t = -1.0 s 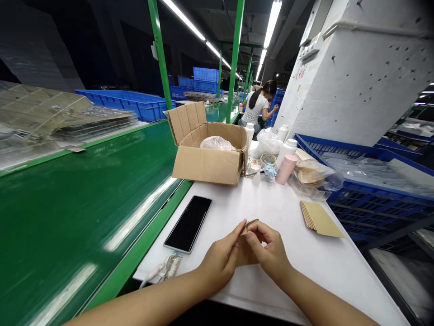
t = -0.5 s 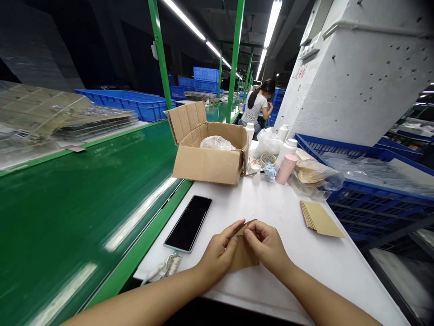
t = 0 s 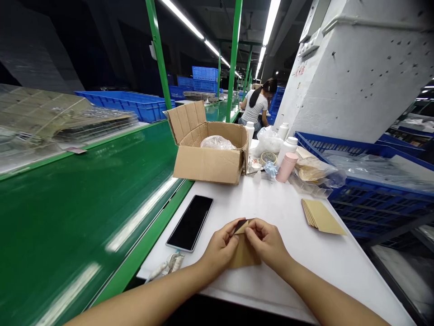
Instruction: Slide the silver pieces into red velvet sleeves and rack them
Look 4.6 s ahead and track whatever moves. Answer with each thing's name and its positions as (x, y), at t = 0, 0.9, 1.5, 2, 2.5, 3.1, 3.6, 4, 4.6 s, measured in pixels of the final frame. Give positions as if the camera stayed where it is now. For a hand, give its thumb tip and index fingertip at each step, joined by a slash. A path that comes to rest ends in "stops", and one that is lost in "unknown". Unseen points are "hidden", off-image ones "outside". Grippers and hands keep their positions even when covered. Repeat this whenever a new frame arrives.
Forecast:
left hand: (240, 235)/(245, 219) (240, 229)/(238, 234) (241, 227)/(239, 235) (241, 228)/(238, 236) (241, 228)/(238, 235) (237, 225)/(235, 222) (240, 227)/(236, 234) (241, 226)/(237, 231) (238, 225)/(237, 229)

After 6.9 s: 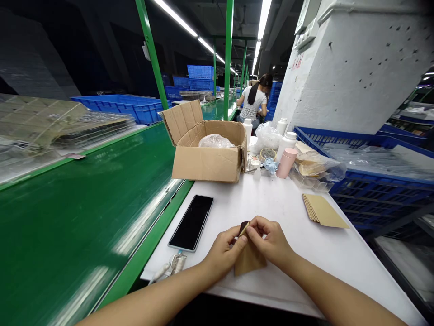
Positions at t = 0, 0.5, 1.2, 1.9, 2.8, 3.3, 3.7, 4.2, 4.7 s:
dark velvet sheet with tan paper backing: (249, 250) (249, 250) (251, 250) (245, 258) (245, 256) (245, 254) (245, 254) (246, 258) (246, 259)
left hand: (249, 238)/(256, 228) (248, 237)/(257, 233) (249, 239)/(256, 233) (245, 234)/(242, 237) (244, 233)/(239, 236) (244, 233)/(238, 235) (244, 232)/(238, 235) (245, 234)/(241, 237) (244, 234)/(241, 237)
right hand: (248, 230)/(249, 235) (249, 226)/(251, 233) (252, 227)/(255, 222) (249, 232)/(250, 234) (246, 231)/(250, 234) (248, 228)/(252, 233) (248, 228)/(253, 233) (245, 233)/(248, 233) (245, 234)/(245, 233)

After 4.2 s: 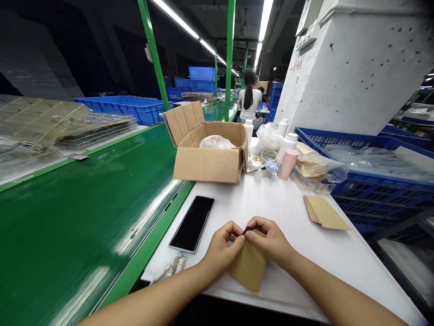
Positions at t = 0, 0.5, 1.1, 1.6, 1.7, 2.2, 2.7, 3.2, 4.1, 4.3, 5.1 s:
dark velvet sheet with tan paper backing: (248, 260) (247, 261) (248, 258) (247, 257) (247, 254) (248, 250) (248, 255) (247, 255) (246, 258) (246, 259) (244, 264)
right hand: (246, 234)/(249, 234) (246, 236)/(246, 235) (246, 235)/(249, 234) (246, 234)/(247, 232) (247, 236)/(246, 231) (258, 215)/(255, 222) (249, 230)/(248, 232) (249, 230)/(250, 233) (248, 231)/(252, 236) (248, 231)/(252, 236) (248, 235)/(251, 243)

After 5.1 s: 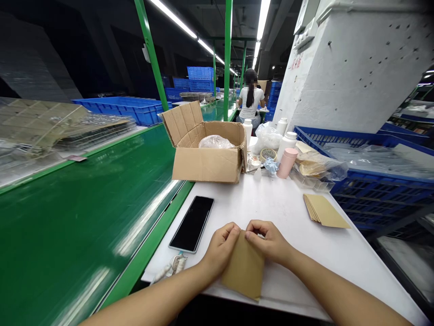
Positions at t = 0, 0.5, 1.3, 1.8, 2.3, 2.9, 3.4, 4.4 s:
dark velvet sheet with tan paper backing: (244, 264) (246, 253) (247, 257) (248, 245) (247, 252) (246, 254) (246, 255) (246, 259)
left hand: (242, 229)/(238, 243) (236, 223)/(234, 235) (243, 229)/(238, 237) (243, 229)/(248, 231) (245, 231)/(249, 235) (243, 230)/(247, 238) (243, 231)/(245, 241) (244, 231)/(246, 242)
right hand: (247, 235)/(251, 242) (249, 236)/(253, 240) (247, 237)/(251, 242) (254, 227)/(249, 217) (252, 232)/(241, 223) (253, 231)/(242, 223) (252, 231)/(242, 224) (253, 231)/(243, 228)

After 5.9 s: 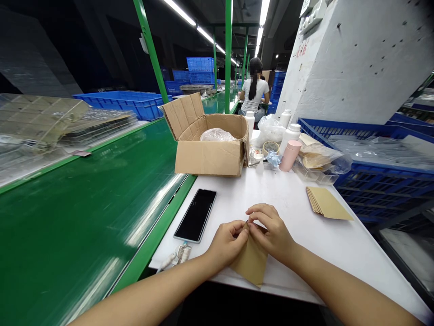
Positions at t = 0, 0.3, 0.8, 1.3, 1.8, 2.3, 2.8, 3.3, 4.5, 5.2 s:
dark velvet sheet with tan paper backing: (250, 254) (247, 252) (246, 249) (247, 245) (250, 244) (249, 248) (248, 247) (247, 244) (248, 241) (250, 225)
left hand: (251, 230)/(252, 238) (249, 227)/(250, 233) (246, 231)/(249, 227) (248, 227)/(250, 223) (248, 227)/(244, 225) (248, 226)/(243, 228) (247, 226)/(242, 227) (244, 227)/(241, 225) (244, 221)/(239, 223) (247, 219)/(243, 213)
right hand: (254, 223)/(250, 225) (253, 224)/(249, 227) (256, 225)/(251, 227) (256, 225)/(253, 227) (252, 221)/(253, 222) (252, 223)/(252, 224) (252, 221)/(252, 223) (252, 218)/(251, 221) (254, 225)/(254, 225) (258, 215)/(258, 215)

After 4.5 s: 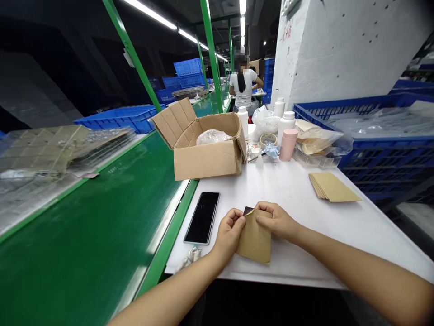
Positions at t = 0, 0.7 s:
dark velvet sheet with tan paper backing: (254, 236) (255, 220)
left hand: (247, 218)/(243, 220) (250, 215)/(246, 209)
right hand: (258, 220)/(258, 220) (261, 210)/(261, 209)

